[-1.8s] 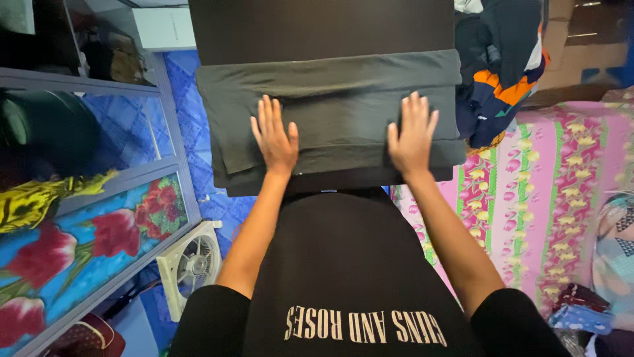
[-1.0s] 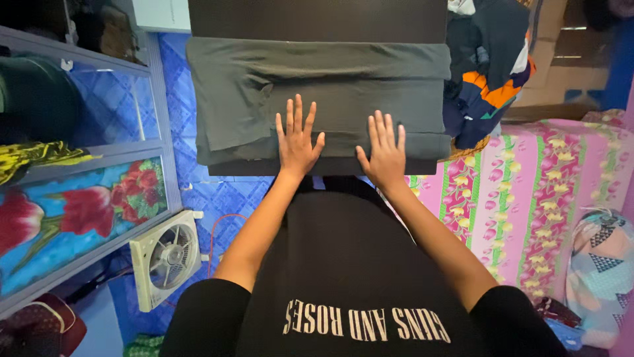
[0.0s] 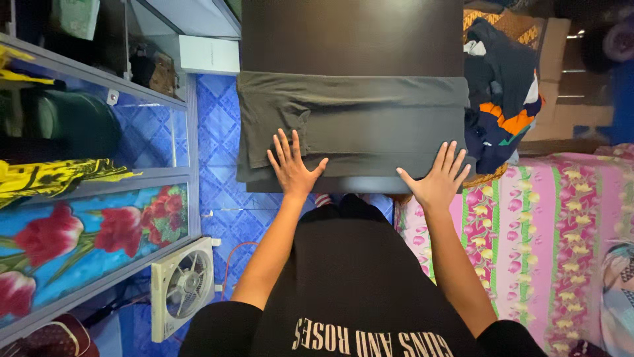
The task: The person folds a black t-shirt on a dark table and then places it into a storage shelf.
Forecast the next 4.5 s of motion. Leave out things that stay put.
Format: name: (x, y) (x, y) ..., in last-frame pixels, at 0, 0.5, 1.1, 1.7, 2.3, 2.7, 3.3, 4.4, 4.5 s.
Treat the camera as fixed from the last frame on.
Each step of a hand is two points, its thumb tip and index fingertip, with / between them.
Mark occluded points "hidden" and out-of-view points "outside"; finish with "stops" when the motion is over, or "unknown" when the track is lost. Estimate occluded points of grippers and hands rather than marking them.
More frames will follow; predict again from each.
dark grey printed t-shirt: (355, 126) (355, 126) (355, 126) (349, 131) (350, 133) (353, 130) (366, 134) (436, 113) (437, 114)
left hand: (327, 159)/(292, 130) (319, 162)/(277, 135) (287, 157)/(265, 138) (326, 120)/(317, 100) (401, 91)/(399, 69) (434, 83)/(425, 79) (474, 87)/(462, 78) (561, 42)/(568, 25) (552, 46)/(571, 28)
right hand: (398, 171)/(448, 143) (429, 164)/(457, 143) (450, 157)/(478, 144) (460, 162)/(472, 157) (469, 156)/(466, 155) (471, 160)/(468, 160) (476, 152)/(471, 154) (553, 136)/(554, 134) (552, 134)/(555, 132)

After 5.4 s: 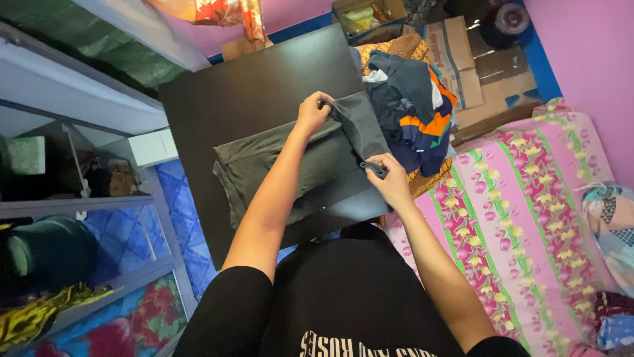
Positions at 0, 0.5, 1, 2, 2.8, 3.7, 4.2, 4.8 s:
dark grey printed t-shirt: (309, 159) (301, 161) (293, 165) (282, 172) stops
left hand: (326, 108)/(330, 103) (291, 122)/(289, 113) (250, 138)/(251, 135) (226, 163)/(213, 148) (279, 198)/(265, 181) (244, 220)/(226, 205) (266, 186)/(245, 169) (255, 170)/(233, 155)
right hand: (368, 170)/(369, 163) (320, 193)/(315, 183) (278, 214)/(273, 204) (248, 246)/(234, 237) (280, 208)/(267, 184) (315, 195)/(320, 169) (306, 175)/(306, 150) (289, 165)/(290, 139)

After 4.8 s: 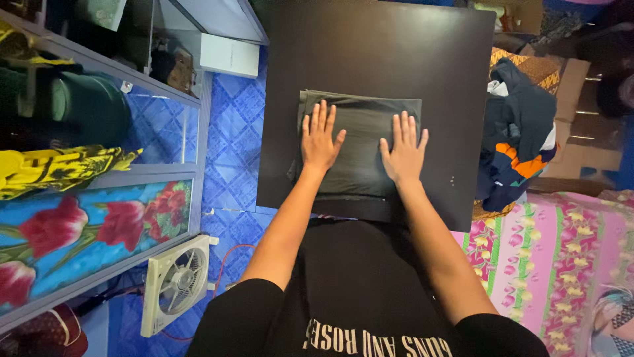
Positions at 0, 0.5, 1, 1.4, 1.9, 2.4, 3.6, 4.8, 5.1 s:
dark grey printed t-shirt: (359, 146) (359, 146) (359, 146) (359, 146) (359, 146) (359, 146) (359, 135) (360, 133) (362, 142)
left hand: (345, 130)/(332, 105) (341, 121)/(321, 100) (371, 123)/(361, 96) (362, 117)/(345, 91) (328, 110)/(310, 86) (340, 137)/(321, 113) (327, 148)/(328, 133) (316, 176)/(311, 177) (313, 181)/(310, 184)
right hand: (381, 141)/(396, 115) (391, 129)/(410, 110) (358, 125)/(366, 98) (367, 121)/(382, 95) (386, 120)/(406, 95) (392, 118)/(407, 92) (405, 175)/(414, 174) (408, 182)/(412, 184) (412, 191)/(413, 194)

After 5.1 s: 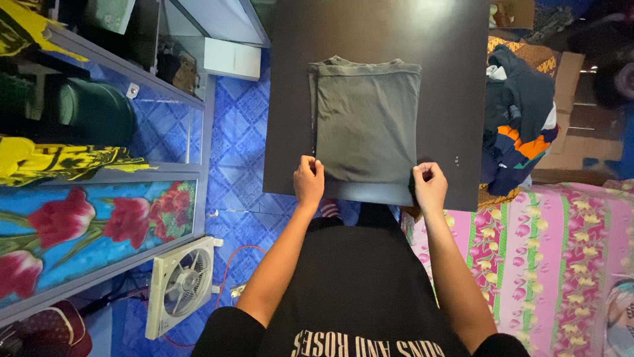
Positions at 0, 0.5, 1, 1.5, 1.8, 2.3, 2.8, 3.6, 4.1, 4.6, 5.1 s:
left hand: (318, 161)/(315, 164) (322, 157)/(316, 150) (319, 101)/(309, 93) (323, 71)/(319, 75) (319, 65)/(315, 68) (321, 62)/(316, 62) (371, 89)/(364, 64) (318, 84)/(306, 59) (372, 113)/(362, 88) (344, 125)/(334, 103) (318, 131)/(310, 108)
right hand: (416, 167)/(418, 171) (415, 164)/(420, 158) (415, 104)/(421, 96) (416, 78)/(419, 77) (421, 71)/(423, 71) (417, 67)/(423, 66) (366, 92)/(370, 63) (412, 91)/(424, 68) (365, 119)/(371, 94) (378, 129)/(387, 105) (404, 131)/(414, 106)

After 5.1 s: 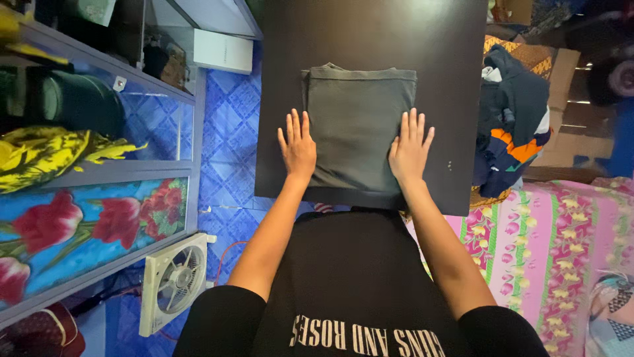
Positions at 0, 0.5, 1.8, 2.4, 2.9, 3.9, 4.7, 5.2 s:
left hand: (311, 136)/(303, 112) (356, 169)/(350, 143) (305, 189)/(300, 187) (302, 191)/(296, 190) (321, 185)/(315, 168) (350, 167)/(341, 142) (314, 173)/(299, 152) (307, 178)/(296, 155)
right hand: (398, 137)/(408, 113) (352, 173)/(352, 149) (396, 196)/(405, 196) (403, 198)/(408, 198) (391, 187)/(401, 170) (370, 175)/(378, 149) (379, 180)/(391, 153) (323, 169)/(321, 138)

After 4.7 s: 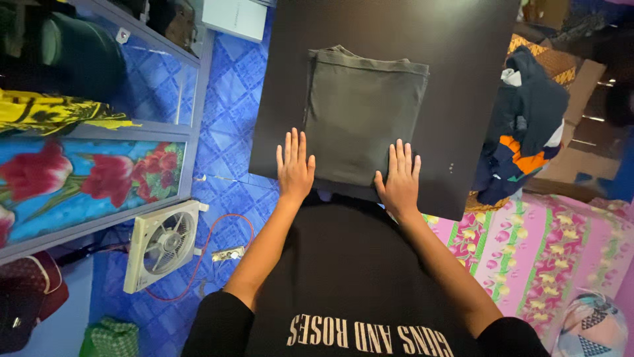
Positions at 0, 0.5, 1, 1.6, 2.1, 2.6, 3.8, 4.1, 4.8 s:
dark grey printed t-shirt: (363, 117) (363, 117) (363, 117) (363, 117) (363, 117) (364, 118) (336, 120) (312, 86) (344, 121)
left hand: (312, 157)/(299, 133) (304, 162)/(295, 136) (305, 165)/(299, 138) (306, 167)/(297, 138) (308, 162)/(300, 144) (309, 154)/(304, 152) (292, 151)/(289, 128) (313, 153)/(312, 129) (321, 149)/(325, 148)
right hand: (377, 173)/(393, 147) (321, 154)/(324, 122) (310, 111)/(315, 79) (297, 98)/(315, 64) (309, 102)/(304, 64) (311, 104)/(314, 81) (317, 71)/(324, 32) (338, 61)/(351, 10) (408, 139)/(409, 134)

